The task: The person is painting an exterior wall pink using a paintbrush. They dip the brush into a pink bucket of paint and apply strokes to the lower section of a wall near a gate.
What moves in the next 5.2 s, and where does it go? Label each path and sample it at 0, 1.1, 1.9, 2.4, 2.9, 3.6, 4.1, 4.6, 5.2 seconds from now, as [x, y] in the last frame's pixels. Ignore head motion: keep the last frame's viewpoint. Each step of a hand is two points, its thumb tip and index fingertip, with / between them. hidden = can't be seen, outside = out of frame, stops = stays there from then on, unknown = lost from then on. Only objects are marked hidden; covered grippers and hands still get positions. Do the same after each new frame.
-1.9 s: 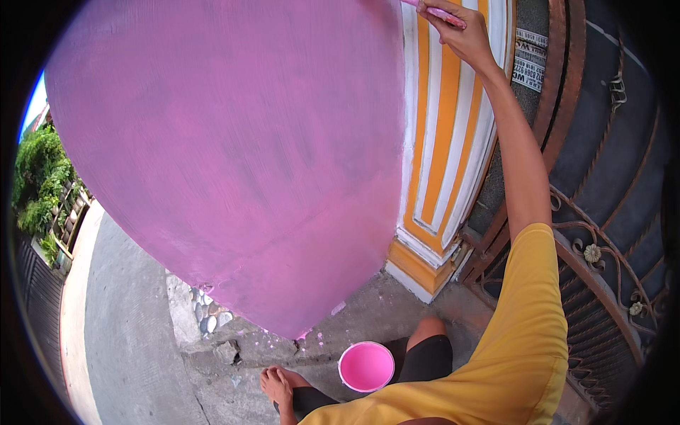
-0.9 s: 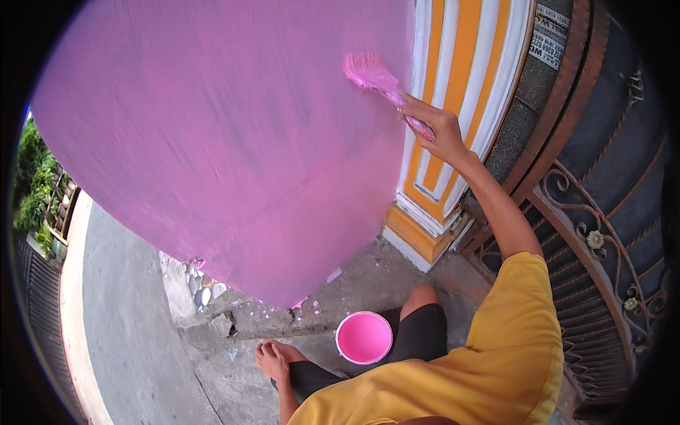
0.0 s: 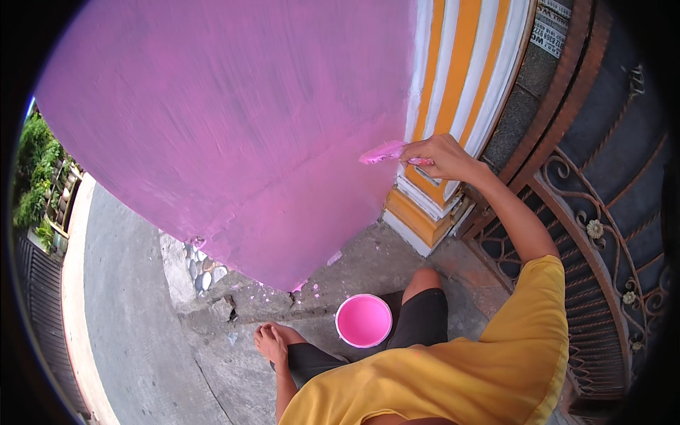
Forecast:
pink paintbrush: [397, 154] [417, 44] [384, 42] [334, 128] [331, 117] [288, 92] [255, 48] [297, 216] [230, 9]
right hand: [419, 156]/[403, 151] [418, 82]/[407, 70] [386, 70]/[370, 56] [368, 129]/[350, 128] [373, 154]/[351, 146] [338, 134]/[312, 126] [287, 59]/[268, 56] [329, 232]/[312, 231] [184, 3]/[158, 10]

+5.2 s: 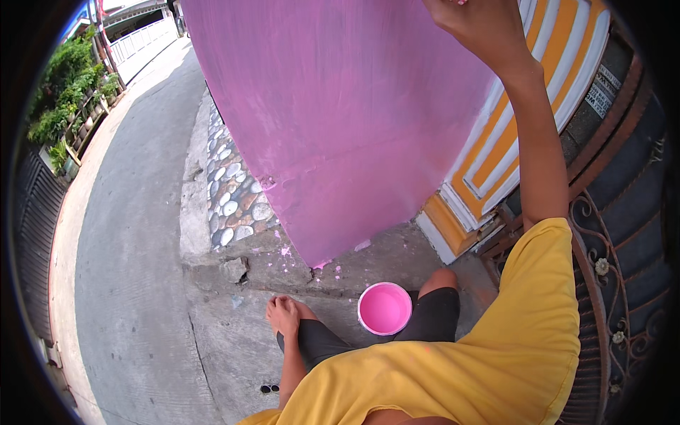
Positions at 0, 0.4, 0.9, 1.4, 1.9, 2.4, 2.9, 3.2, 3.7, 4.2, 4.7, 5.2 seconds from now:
pink paintbrush: [460, 2] [342, 128] outside [309, 184] [284, 52] [285, 122] [304, 202] [290, 69] [297, 128] [305, 205] [282, 119] [246, 83]
right hand: outside [379, 173]/[359, 160] outside [340, 198]/[328, 194] [307, 94]/[294, 92] [307, 136]/[291, 133] [328, 214]/[312, 211] [314, 116]/[293, 107] [329, 146]/[307, 137] [328, 215]/[309, 211] [290, 129]/[272, 125] [274, 69]/[260, 67]

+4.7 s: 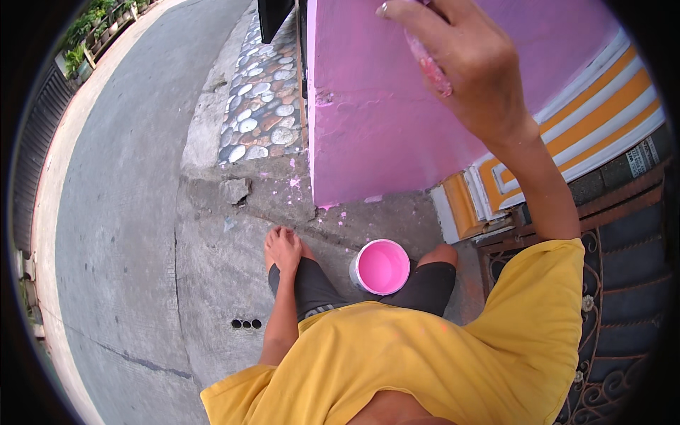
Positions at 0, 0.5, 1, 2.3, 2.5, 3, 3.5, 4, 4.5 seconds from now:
pink paintbrush: [414, 32] outside [386, 46] [367, 33] outside [418, 43] [431, 76] [588, 26] [480, 104]
right hand: [414, 45]/[404, 31] outside [404, 95]/[416, 91] [406, 50]/[390, 30] outside [446, 60]/[435, 45] [451, 123]/[442, 110] [561, 4]/outside [494, 128]/[487, 117]

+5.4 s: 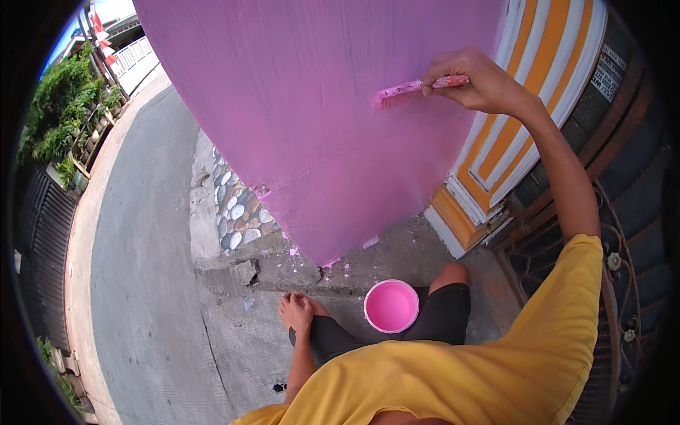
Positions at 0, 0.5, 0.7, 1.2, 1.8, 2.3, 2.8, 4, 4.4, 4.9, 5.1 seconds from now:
pink paintbrush: [419, 86] [430, 172] [409, 281] [383, 309] [401, 292] [412, 299] [408, 296] [409, 289] [449, 117] [419, 106] [411, 124]
left hand: [305, 300]/[299, 297] [294, 294]/[287, 290] [295, 286]/[290, 282] [306, 313]/[302, 304] [276, 276]/[276, 272] [257, 234]/[272, 223] [259, 224]/[278, 208] [260, 222]/[270, 209] [256, 219]/[268, 210] unknown
right hand: [444, 91]/[430, 85] [450, 185]/[440, 178] [421, 283]/[415, 279] [384, 314]/[382, 313] [404, 293]/[402, 291] [416, 295]/[415, 293] [414, 297]/[410, 293] [424, 285]/[422, 281] [484, 132]/[479, 120] [442, 139]/[430, 124] [432, 138]/[422, 129]

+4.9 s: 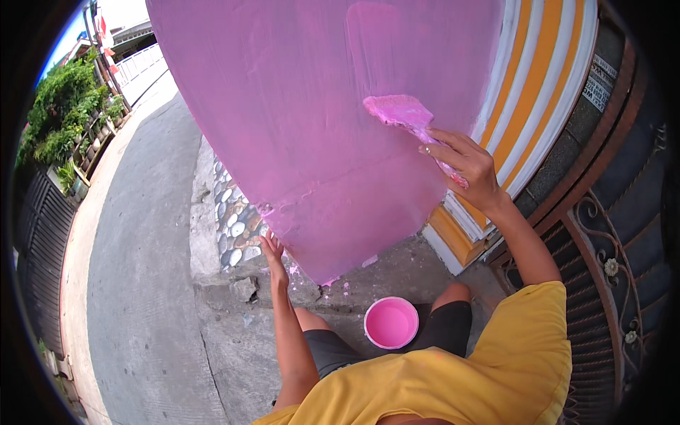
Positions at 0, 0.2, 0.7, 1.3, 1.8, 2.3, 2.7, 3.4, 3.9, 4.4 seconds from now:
pink paintbrush: [416, 126] [409, 145] [438, 9] [409, 98] [404, 138] outside [406, 166] [394, 93] [437, 98] [445, 151]
right hand: [438, 158]/[427, 144] [430, 157]/[420, 149] [441, 20]/[431, 6] [430, 98]/[421, 93] [430, 167]/[415, 161] outside [425, 187]/[412, 180] [414, 132]/[399, 119] [453, 107]/[445, 101] [458, 178]/[452, 169]

